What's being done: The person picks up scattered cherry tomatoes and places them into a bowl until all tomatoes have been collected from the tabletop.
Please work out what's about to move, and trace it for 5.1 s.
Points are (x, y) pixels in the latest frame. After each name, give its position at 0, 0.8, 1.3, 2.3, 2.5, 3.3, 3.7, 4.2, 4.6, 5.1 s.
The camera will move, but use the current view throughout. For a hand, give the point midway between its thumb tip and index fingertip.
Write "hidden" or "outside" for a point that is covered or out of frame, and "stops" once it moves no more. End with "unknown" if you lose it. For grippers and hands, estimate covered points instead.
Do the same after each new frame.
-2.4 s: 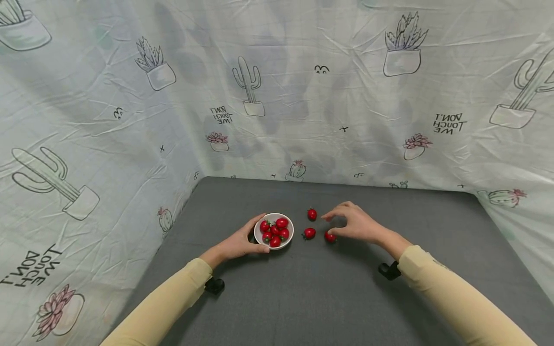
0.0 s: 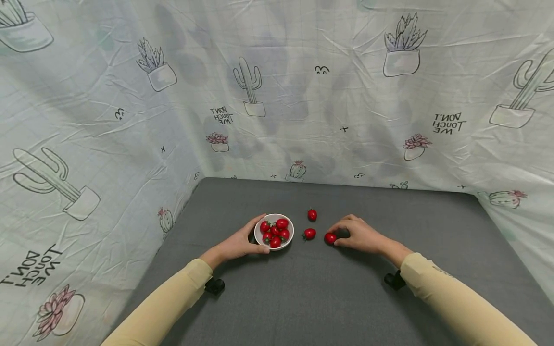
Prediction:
red cherry tomato: (330, 238) (328, 224) (320, 219) (296, 216) (293, 218) (280, 222) (277, 230) (275, 233) (273, 237) (273, 238)
right hand: (329, 240) (327, 227) (318, 221) (294, 218) (290, 220) (279, 223) (275, 231) (272, 234) (273, 235) (276, 232)

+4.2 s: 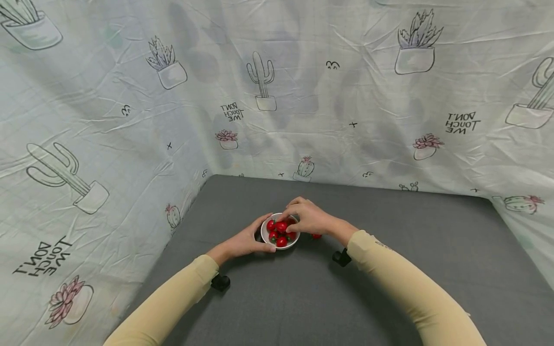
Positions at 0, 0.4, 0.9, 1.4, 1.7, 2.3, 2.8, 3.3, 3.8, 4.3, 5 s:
right hand: (279, 228) (279, 228) (283, 226) (294, 219) (304, 213) (316, 209) (319, 211) (318, 215) stops

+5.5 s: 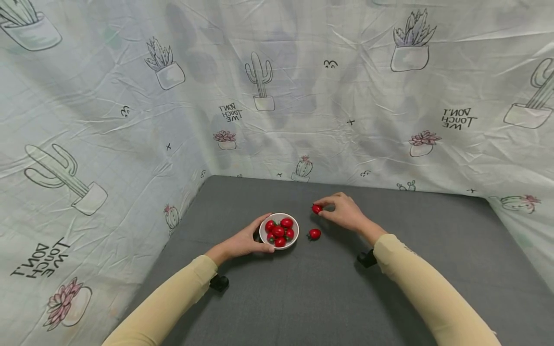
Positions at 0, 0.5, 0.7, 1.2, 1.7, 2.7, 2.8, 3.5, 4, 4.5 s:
red cherry tomato: (317, 209) (316, 205) (315, 206) (312, 203) (306, 204) (292, 222) (290, 223) (285, 237) (286, 243) (287, 247)
right hand: (315, 209) (314, 205) (312, 206) (311, 205) (305, 206) (290, 224) (288, 225) (284, 238) (285, 244) (286, 243)

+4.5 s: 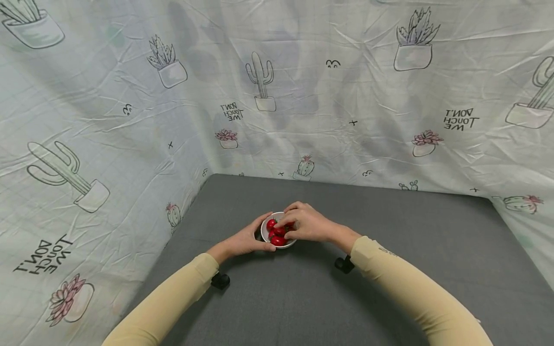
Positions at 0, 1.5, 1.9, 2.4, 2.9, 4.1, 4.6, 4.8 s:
right hand: (277, 234) (304, 218) (309, 218) (313, 222) (313, 228) (313, 235) stops

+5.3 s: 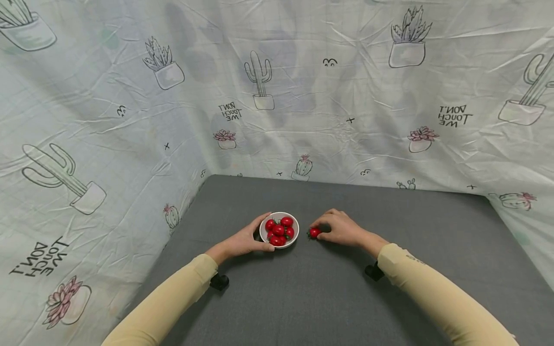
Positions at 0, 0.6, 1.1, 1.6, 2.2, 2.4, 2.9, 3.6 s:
red cherry tomato: (315, 233) (318, 220) (316, 208) (312, 206) (304, 203) (300, 205) (293, 218) (289, 230)
right hand: (311, 234) (315, 222) (314, 211) (309, 208) (300, 206) (297, 208) (290, 221) (290, 227)

